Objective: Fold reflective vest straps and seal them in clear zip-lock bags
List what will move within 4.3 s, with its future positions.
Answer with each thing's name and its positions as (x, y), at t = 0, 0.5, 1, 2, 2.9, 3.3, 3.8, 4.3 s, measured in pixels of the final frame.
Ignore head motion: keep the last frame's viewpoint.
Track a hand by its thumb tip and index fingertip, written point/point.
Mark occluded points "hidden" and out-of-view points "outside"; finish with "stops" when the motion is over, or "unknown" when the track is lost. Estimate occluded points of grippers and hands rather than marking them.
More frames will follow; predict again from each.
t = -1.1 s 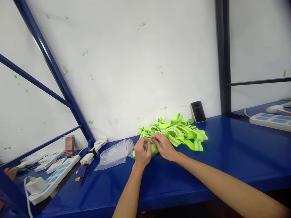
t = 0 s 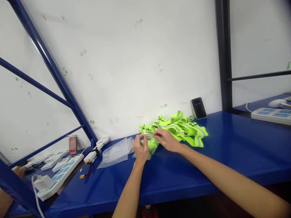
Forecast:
clear zip-lock bag with folded neon strap: (151, 147) (150, 150) (147, 150) (144, 157) (123, 138) stops
neon reflective vest strap with black buckle: (165, 125) (165, 125) (165, 125) (165, 125) (165, 125) (152, 134) (158, 136) (157, 134)
left hand: (145, 137)/(146, 137) (151, 136)/(148, 126) (151, 139)/(148, 142) (134, 149)/(125, 157) (125, 149)/(123, 146) (121, 147)/(122, 148) (145, 144)/(145, 136) unknown
right hand: (155, 136)/(154, 138) (155, 137)/(153, 139) (154, 139)/(154, 141) (150, 151)/(157, 153) (154, 138)/(153, 125) (154, 118)/(151, 114) (151, 120)/(147, 113) (157, 146)/(153, 143)

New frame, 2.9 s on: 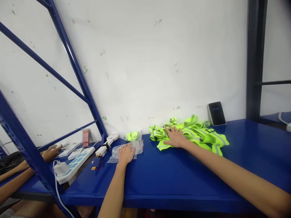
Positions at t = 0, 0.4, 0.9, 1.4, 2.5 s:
neon reflective vest strap with black buckle: (164, 136) (168, 136) (176, 138) (173, 136) (184, 131)
left hand: (135, 147)/(133, 144) (131, 145)/(132, 145) (157, 145)/(157, 136) unknown
right hand: (165, 140)/(165, 126) (167, 120)/(164, 115) (164, 121)/(160, 113) (168, 149)/(164, 145) (160, 115)/(158, 111)

